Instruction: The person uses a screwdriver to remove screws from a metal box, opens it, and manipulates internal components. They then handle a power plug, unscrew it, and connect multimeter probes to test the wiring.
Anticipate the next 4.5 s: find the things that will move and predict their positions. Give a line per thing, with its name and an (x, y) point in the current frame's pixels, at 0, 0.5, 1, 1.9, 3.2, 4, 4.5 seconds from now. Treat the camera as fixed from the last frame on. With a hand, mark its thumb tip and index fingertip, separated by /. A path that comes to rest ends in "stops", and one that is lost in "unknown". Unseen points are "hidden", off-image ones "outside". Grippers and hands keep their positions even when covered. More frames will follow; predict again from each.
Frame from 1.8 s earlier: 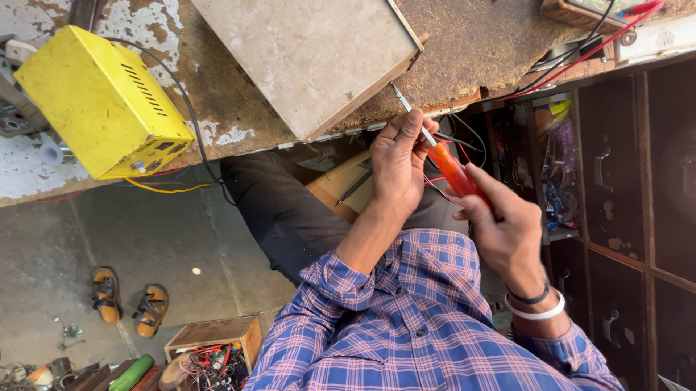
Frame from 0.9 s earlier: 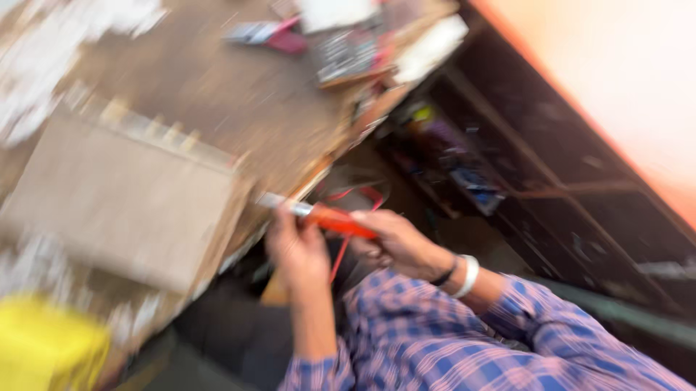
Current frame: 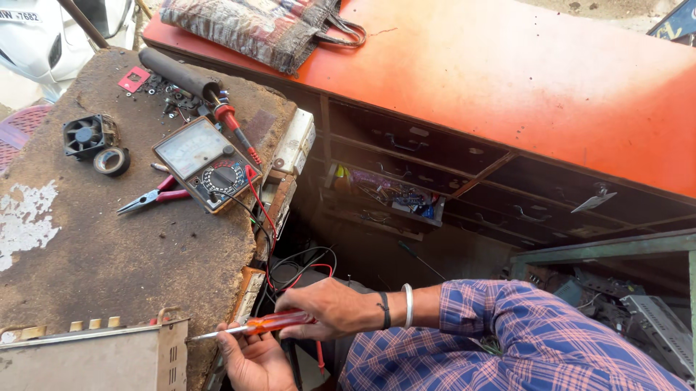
orange-handled screwdriver: (261, 325) (261, 314) (259, 309) (262, 317) (148, 322) (187, 333) (187, 333)
beige vented metal box: (98, 361) (98, 361) (72, 364) (88, 335) outside outside outside
left hand: (218, 338)/(222, 327) (256, 362)/(194, 356) outside outside outside (117, 364)/outside (121, 362)/outside
right hand: (289, 333)/(285, 309) (286, 324)/(278, 301) (286, 316)/(277, 300) (289, 286)/(296, 319) (187, 276)/(169, 256) (194, 223)/(191, 218) (141, 252)/(140, 247)

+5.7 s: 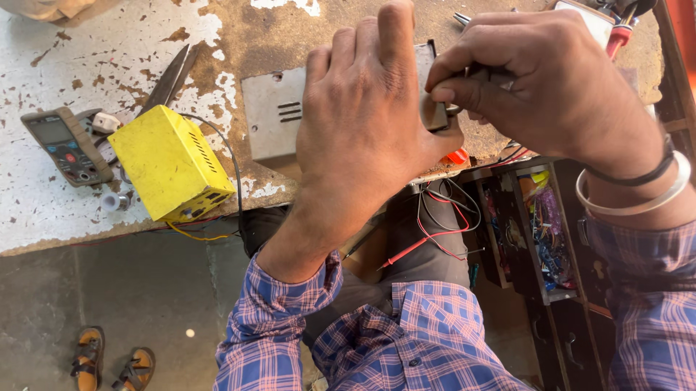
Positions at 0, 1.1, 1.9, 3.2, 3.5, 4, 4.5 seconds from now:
orange-handled screwdriver: (457, 156) (457, 156) hidden (528, 37) (457, 38) (428, 3) outside
beige vented metal box: (343, 111) (347, 105) (363, 104) (331, 100) (317, 98) (307, 101) (314, 106)
small dark screw: (450, 111) hidden (406, 90) (406, 90) (406, 90) (401, 85) (403, 95)
left hand: (453, 125)/(400, 15) (470, 122)/(417, 22) (462, 120)/(412, 27) (435, 117)/(386, 38) (424, 121)/(358, 32) (424, 119)/(359, 37) (422, 131)/(367, 46)
right hand: (431, 92)/(439, 79) (450, 103)/(452, 89) (467, 111)/(472, 71) (493, 57)/(494, 28) (501, 48)/outside (438, 36)/outside (408, 68)/(404, 37)

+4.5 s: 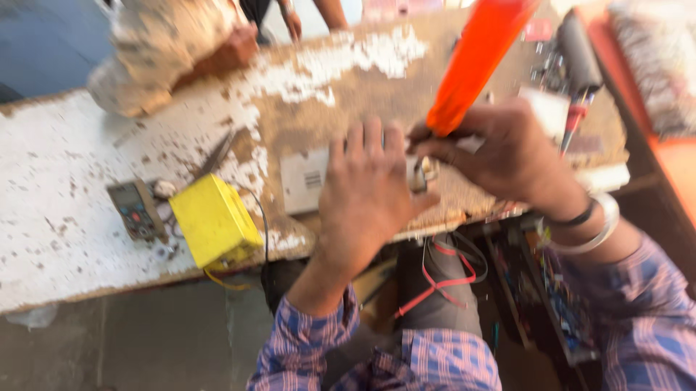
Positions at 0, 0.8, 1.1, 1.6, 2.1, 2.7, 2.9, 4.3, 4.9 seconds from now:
orange-handled screwdriver: (457, 98) (452, 98) (477, 114) (470, 106) (493, 114) (478, 135) (439, 125) (311, 173) (293, 152)
beige vented metal box: (350, 179) (356, 185) (356, 188) (356, 186) (355, 185) (368, 182) (364, 180) (358, 198) (352, 198)
left hand: (435, 197)/(391, 137) (433, 202)/(389, 145) (437, 207)/(387, 142) (437, 205)/(388, 146) (436, 197)/(379, 133) (396, 213)/(334, 157) (377, 212)/(325, 147) (348, 222)/(299, 160) (345, 219)/(303, 154)
right hand: (423, 153)/(419, 133) (421, 157)/(421, 139) (427, 166)/(420, 141) (428, 158)/(416, 138) (435, 140)/(450, 139) (476, 149)/(478, 145) (454, 138)/(451, 125) (325, 158)/(309, 154) (307, 168)/(322, 144)

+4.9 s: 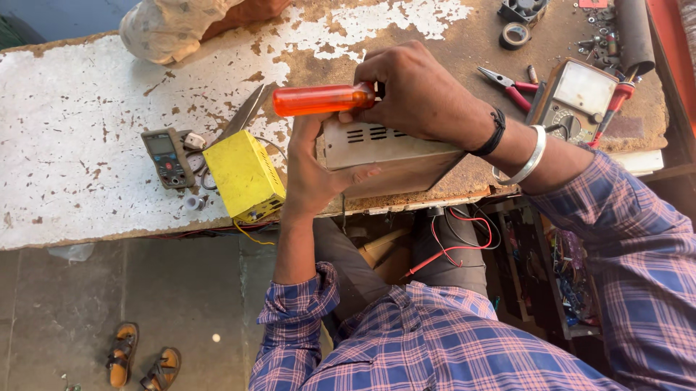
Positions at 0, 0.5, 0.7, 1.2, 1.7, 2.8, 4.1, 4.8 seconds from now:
orange-handled screwdriver: (337, 99) (369, 83) (346, 89) (355, 87) (354, 84) (364, 55) (336, 54) (322, 22)
left hand: (382, 169)/(348, 101) (385, 171)/(349, 108) (385, 170)/(349, 104) (389, 171)/(351, 107) (390, 173)/(354, 109) (389, 167)/(354, 101) (391, 166)/(355, 109) (353, 108)/(344, 115)
right hand: (349, 117)/(367, 94) (368, 52)/(372, 73) (340, 61)/(343, 70) (348, 57)/(353, 69) (348, 70)/(343, 72) (347, 84)/(351, 69) (340, 89)/(336, 75) (339, 77)/outside

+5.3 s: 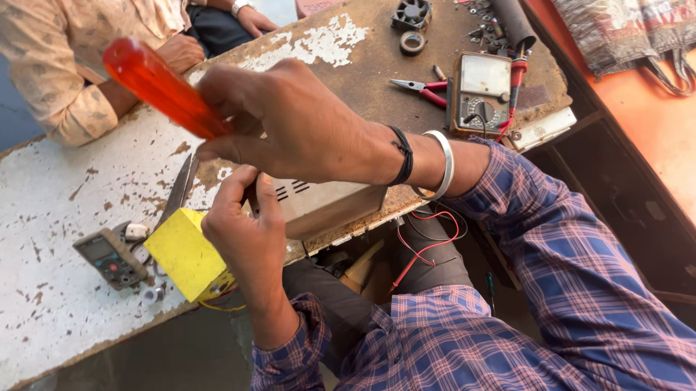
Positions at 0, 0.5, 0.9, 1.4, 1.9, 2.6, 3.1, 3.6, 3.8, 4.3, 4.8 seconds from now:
orange-handled screwdriver: (179, 100) (376, 133) (438, 143) (458, 136) (481, 120) (517, 111) (422, 174) (473, 122) (463, 114) (476, 103) (367, 64)
beige vented metal box: (315, 198) (311, 188) (329, 209) (316, 210) (321, 206) (327, 210) (322, 225) (317, 222) (317, 222) (315, 211) (307, 198)
analog multimeter: (482, 96) (482, 96) (482, 96) (482, 96) (482, 96) (476, 109) (390, 114) (375, 126) stops
red-handled needle-nose pliers: (422, 88) (422, 88) (422, 88) (422, 88) (422, 88) (422, 88) (422, 88) (422, 88) (422, 88) (437, 98) (442, 88)
left hand: (263, 176)/(255, 168) (251, 191)/(255, 174) (264, 228)/(268, 200) (245, 243)/(255, 214) (255, 276)/(269, 243) (254, 255)/(264, 223) (245, 265)/(256, 231) (236, 255)/(250, 223) (235, 255)/(250, 223) (232, 235)/(248, 205) (224, 226)/(241, 191)

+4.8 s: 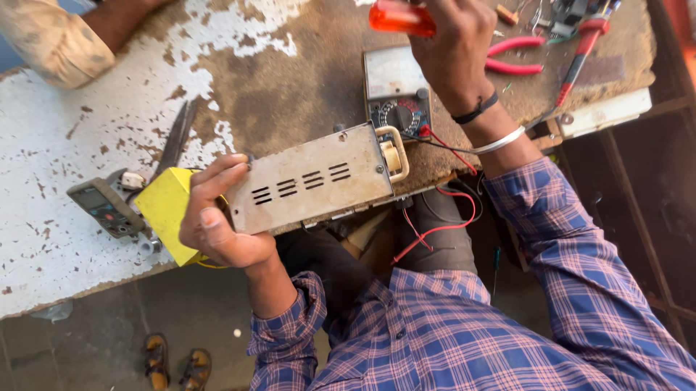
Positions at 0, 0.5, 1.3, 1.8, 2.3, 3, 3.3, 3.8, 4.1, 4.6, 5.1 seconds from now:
orange-handled screwdriver: (405, 18) outside (251, 176) (237, 174) (227, 149) (159, 177) (155, 176) (215, 100) (284, 55) (226, 110) (204, 126)
beige vented metal box: (310, 182) (310, 184) (299, 196) (313, 188) (309, 184) (307, 186) (305, 186) (302, 184) (312, 186) (304, 181) (308, 178)
left hand: (212, 208)/(238, 166) (216, 212)/(238, 168) (268, 226)/(206, 152) (285, 209)/(216, 148) (262, 209)/(215, 178) (267, 205)/(233, 175) (266, 206)/(232, 174) (260, 206)/(232, 174) (275, 200)/(244, 173) (266, 201)/(228, 174) (269, 200)/(230, 170)
right hand: (409, 5)/outside outside (275, 198)/(252, 176) (260, 194)/(220, 176) (252, 184)/(212, 145) (178, 187)/(150, 149) (173, 183)/(142, 149) (221, 69)/(230, 78) (278, 40)/(294, 50) (205, 114)/(237, 112) (188, 138)/(213, 130)

